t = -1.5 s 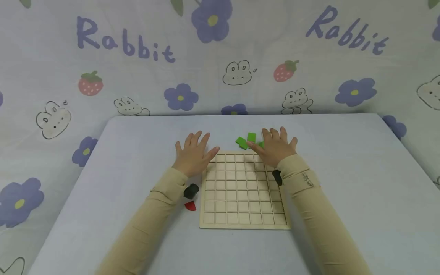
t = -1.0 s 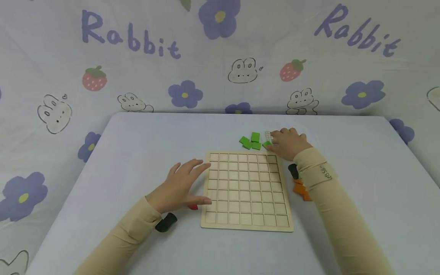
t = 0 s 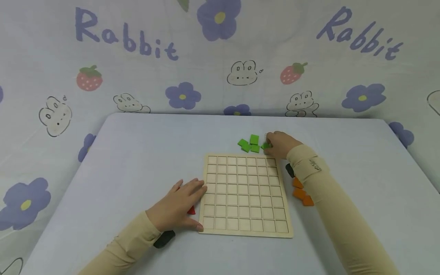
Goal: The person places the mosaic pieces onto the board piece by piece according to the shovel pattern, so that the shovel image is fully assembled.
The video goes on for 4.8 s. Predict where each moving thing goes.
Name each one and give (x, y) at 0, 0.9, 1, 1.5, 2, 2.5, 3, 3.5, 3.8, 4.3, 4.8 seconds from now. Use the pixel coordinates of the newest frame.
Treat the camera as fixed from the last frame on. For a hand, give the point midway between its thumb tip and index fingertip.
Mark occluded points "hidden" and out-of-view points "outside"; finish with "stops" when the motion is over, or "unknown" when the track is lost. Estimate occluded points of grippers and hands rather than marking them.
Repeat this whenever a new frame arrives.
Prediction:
green square tile: (265, 146) (261, 144) (258, 145) (237, 154) (232, 160) stops
right hand: (265, 147) (262, 145) (258, 146) (241, 155) (235, 159) stops

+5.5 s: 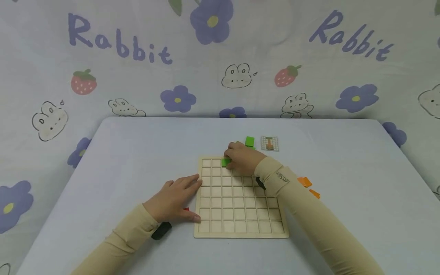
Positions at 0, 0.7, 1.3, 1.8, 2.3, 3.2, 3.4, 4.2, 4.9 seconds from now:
green square tile: (250, 141) (250, 141) (250, 142) (250, 141) (250, 140) (235, 161) stops
right hand: (229, 161) (252, 146) (249, 144) (250, 143) (251, 143) (237, 161) stops

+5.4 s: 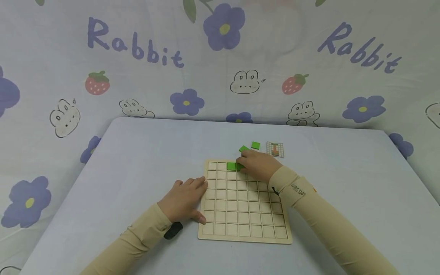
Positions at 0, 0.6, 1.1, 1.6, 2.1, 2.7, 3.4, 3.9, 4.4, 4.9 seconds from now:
green square tile: (256, 145) (256, 145) (256, 145) (255, 146) (255, 145) (255, 146) (259, 152) (252, 164) (251, 167) (250, 168)
right hand: (241, 165) (248, 153) (258, 147) (255, 145) (254, 145) (255, 146) (257, 154) (251, 163) (250, 166) (249, 167)

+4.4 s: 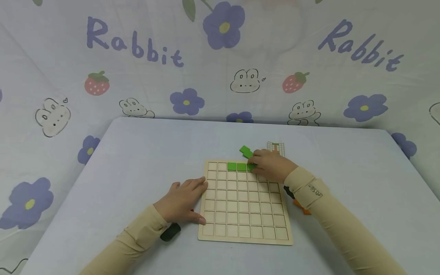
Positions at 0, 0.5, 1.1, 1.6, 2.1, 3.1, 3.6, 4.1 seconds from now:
right hand: (251, 166) (250, 166) (252, 166) (279, 172) (301, 186) (305, 188) (306, 189) (309, 186)

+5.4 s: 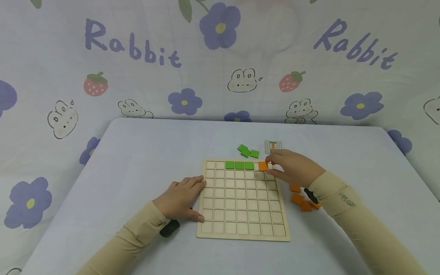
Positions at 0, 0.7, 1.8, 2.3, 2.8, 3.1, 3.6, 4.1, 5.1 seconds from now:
orange square tile: (263, 166) (243, 169) (240, 173) stops
right hand: (266, 166) (246, 168) (245, 173) (244, 173) (245, 172) (250, 168) (275, 170) (299, 182) (304, 184)

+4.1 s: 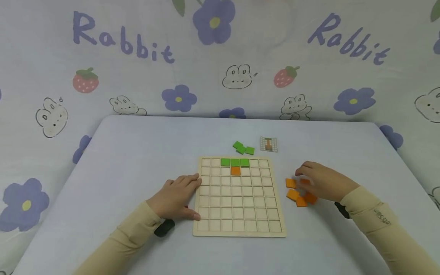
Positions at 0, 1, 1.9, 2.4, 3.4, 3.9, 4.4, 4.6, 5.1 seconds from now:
orange square tile: (305, 182) (306, 181) (297, 176) (271, 169) (238, 175) (237, 178) stops
right hand: (294, 178) (298, 180) (291, 177) (267, 170) (238, 173) (235, 176) (235, 178) (235, 178) (241, 177)

